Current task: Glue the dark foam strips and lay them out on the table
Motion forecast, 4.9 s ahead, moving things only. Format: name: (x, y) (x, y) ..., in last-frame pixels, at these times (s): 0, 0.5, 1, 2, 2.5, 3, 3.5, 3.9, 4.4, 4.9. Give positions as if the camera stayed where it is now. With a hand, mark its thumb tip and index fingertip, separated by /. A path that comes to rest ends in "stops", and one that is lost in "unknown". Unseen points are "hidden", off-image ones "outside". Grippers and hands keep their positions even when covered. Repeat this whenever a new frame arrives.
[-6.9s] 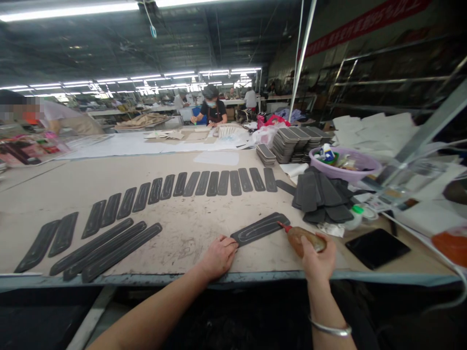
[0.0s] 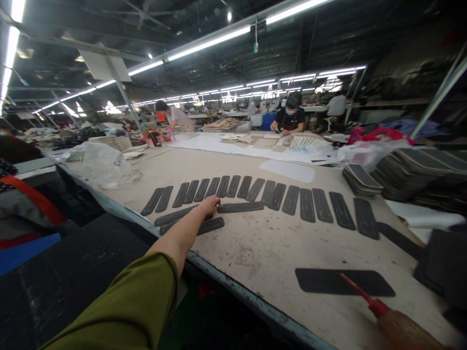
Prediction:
glue squeeze bottle with red nozzle: hidden hidden (379, 332) (428, 331) (376, 329) (366, 335) (448, 349) (377, 331) (441, 338) (457, 329)
left hand: (215, 207)/(219, 206) (252, 228)/(252, 226) (303, 290)/(307, 288) (302, 289)/(303, 290) stops

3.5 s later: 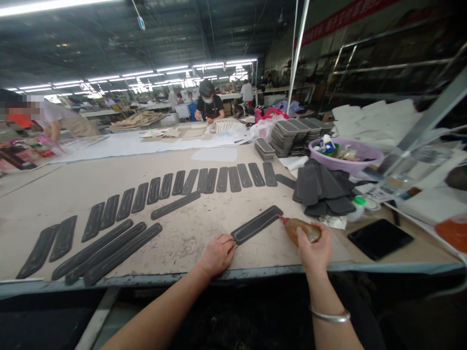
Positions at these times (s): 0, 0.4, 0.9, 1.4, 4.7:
glue squeeze bottle with red nozzle: (301, 231) (273, 244) (298, 228) (305, 219) (323, 223)
dark foam strip: (257, 225) (257, 225) (257, 225) (257, 225) (192, 206)
left hand: (235, 246)/(238, 246) (236, 246)/(238, 245) (236, 245)/(238, 245) (236, 245)/(238, 246) (190, 205)/(188, 205)
right hand: (300, 228)/(311, 224) (277, 240)/(283, 231) (299, 223)/(310, 219) (305, 211)/(314, 208) (337, 219)/(337, 215)

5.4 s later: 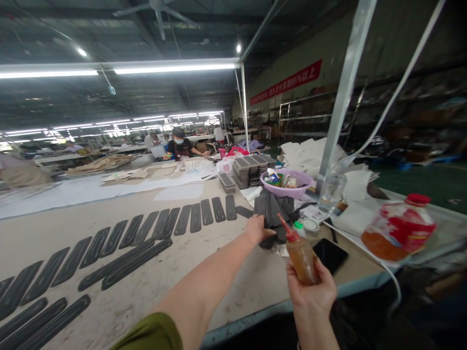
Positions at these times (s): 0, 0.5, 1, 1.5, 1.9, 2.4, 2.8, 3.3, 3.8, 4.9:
glue squeeze bottle with red nozzle: (301, 258) (303, 259) (279, 258) (268, 262) (207, 317) (165, 335) (192, 321) (231, 304) (182, 334) outside
dark foam strip: (266, 211) (258, 210) (233, 252) (201, 278) (179, 305) (167, 308) stops
dark foam strip: hidden (260, 221) (235, 252) stops
left hand: (275, 233)/(265, 223) (248, 223)/(249, 219) (215, 290)/(217, 273) (166, 305)/(172, 300) (139, 348)/(149, 338) outside/(150, 341) (139, 348)/(149, 342) (139, 346)/(147, 342) outside outside
right hand: (314, 260)/(315, 257) (313, 259)/(314, 256) (290, 255)/(290, 248) (275, 258)/(278, 249) (207, 308)/(224, 286) (162, 331)/(182, 308) (188, 319)/(204, 300) (225, 301)/(242, 287) (179, 328)/(198, 305) (159, 346)/(179, 320)

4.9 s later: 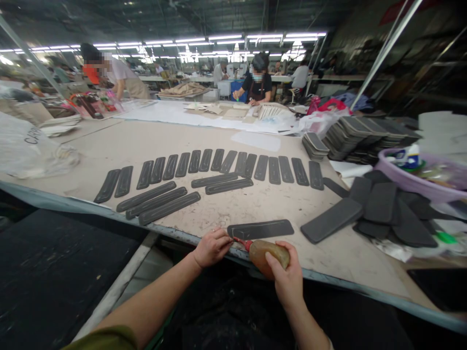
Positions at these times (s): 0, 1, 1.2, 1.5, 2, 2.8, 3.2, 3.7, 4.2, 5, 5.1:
glue squeeze bottle with red nozzle: (268, 257) (275, 254) (294, 252) (322, 253) (324, 253) (331, 262) (320, 260) (317, 260) (339, 263) (363, 272) (371, 274)
dark foam strip: (260, 229) (260, 229) (260, 229) (260, 229) (260, 229) (260, 229) (260, 229) (260, 229) (261, 219) (236, 197) (236, 196)
left hand: (231, 243)/(235, 243) (232, 242)/(233, 243) (232, 242)/(233, 243) (232, 242)/(233, 243) (232, 242)/(233, 244) (232, 242)/(233, 244) (232, 241)/(233, 244) (232, 241)/(233, 244) (231, 224)/(232, 225) (212, 204)/(213, 206) (214, 204)/(215, 206)
right hand: (270, 253)/(278, 245) (279, 251)/(287, 242) (295, 248)/(305, 243) (323, 246)/(338, 246) (326, 245)/(339, 245) (333, 254)/(348, 253) (324, 254)/(335, 250) (319, 252)/(330, 249) (349, 261)/(360, 255) (382, 271)/(387, 265) (395, 276)/(400, 271)

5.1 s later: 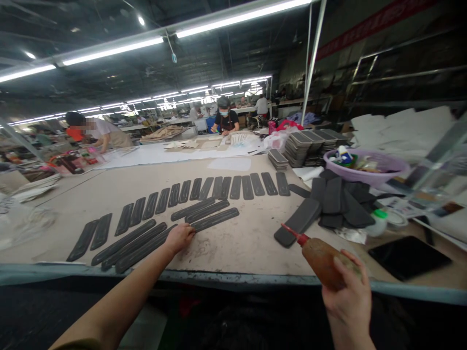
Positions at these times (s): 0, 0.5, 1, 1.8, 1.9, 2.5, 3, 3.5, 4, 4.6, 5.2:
glue squeeze bottle with red nozzle: (325, 262) (345, 263) (344, 263) (298, 263) (286, 263) (243, 264) (240, 267) (246, 263) (286, 251) (238, 265) (244, 273)
dark foam strip: (298, 223) (298, 223) (302, 220) (236, 241) (239, 251) (232, 246) stops
left hand: (194, 232)/(195, 234) (249, 236)/(248, 237) (287, 240)/(284, 238) (211, 256)/(215, 256) (212, 257)/(215, 258) (208, 264)/(212, 263) (206, 271)/(212, 266) stops
right hand: (338, 258)/(346, 253) (362, 264)/(367, 259) (360, 263)/(362, 257) (305, 257)/(312, 249) (292, 255)/(299, 249) (244, 262)/(253, 250) (239, 264)/(249, 253) (245, 260)/(254, 251) (285, 245)/(298, 241) (237, 262)/(246, 251) (243, 269)/(252, 258)

